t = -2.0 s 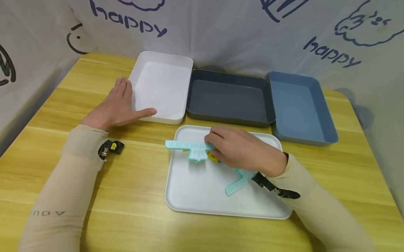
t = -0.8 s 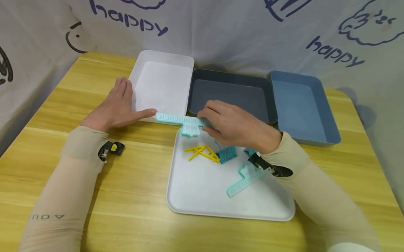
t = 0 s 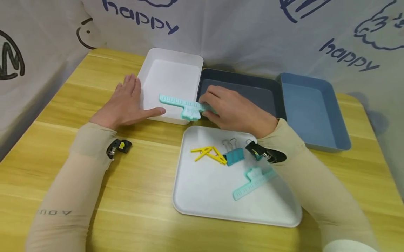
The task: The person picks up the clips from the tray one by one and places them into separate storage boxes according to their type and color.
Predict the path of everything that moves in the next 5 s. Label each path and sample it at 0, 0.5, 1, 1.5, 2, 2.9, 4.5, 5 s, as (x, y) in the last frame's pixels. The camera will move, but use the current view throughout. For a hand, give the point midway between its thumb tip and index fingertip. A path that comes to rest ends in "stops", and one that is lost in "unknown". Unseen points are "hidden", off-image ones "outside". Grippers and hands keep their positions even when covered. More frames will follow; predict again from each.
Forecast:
mint green bag clip: (191, 108) (183, 97) (179, 95) (172, 89) (167, 90) (166, 95) (163, 106) (163, 106)
right hand: (201, 111) (195, 101) (190, 99) (184, 94) (178, 92) (176, 96) (172, 105) (171, 108)

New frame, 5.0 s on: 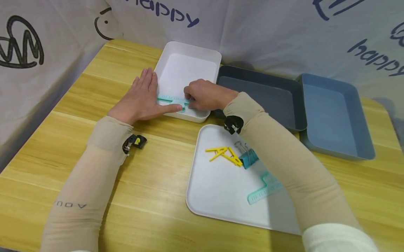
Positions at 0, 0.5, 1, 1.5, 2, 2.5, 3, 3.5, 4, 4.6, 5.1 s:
right hand: (187, 104) (188, 107) (187, 110) (187, 109) (190, 109) (194, 103) (197, 101) (201, 102) (215, 102) (225, 107) (235, 109)

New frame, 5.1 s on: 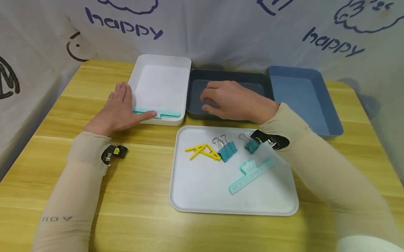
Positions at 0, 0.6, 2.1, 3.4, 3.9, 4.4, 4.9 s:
right hand: (202, 108) (211, 116) (229, 139) (242, 144) (245, 154) (252, 162) (254, 169)

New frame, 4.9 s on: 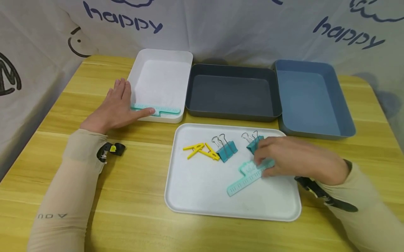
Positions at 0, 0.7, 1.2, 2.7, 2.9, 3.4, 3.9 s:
mint green bag clip: (251, 174) (249, 174) (246, 174) (237, 177) (236, 175) stops
right hand: (255, 171) (254, 172) (252, 171) (245, 172) stops

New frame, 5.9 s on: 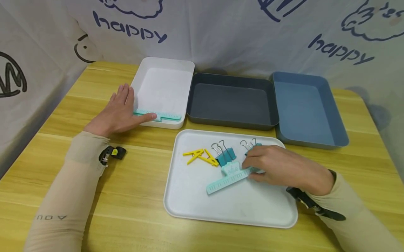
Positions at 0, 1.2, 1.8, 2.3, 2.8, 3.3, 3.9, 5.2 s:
mint green bag clip: hidden (233, 164) (230, 148) (226, 139) (222, 135) (215, 131) (209, 126) (200, 111)

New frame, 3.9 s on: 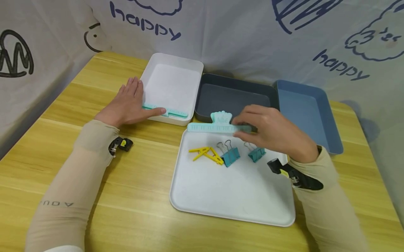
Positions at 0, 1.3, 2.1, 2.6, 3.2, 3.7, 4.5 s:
mint green bag clip: (220, 125) (212, 111) (208, 108) (204, 104) (201, 103) (198, 103) (193, 101)
right hand: (231, 132) (222, 119) (218, 116) (213, 112) (210, 111) (208, 111) (203, 109)

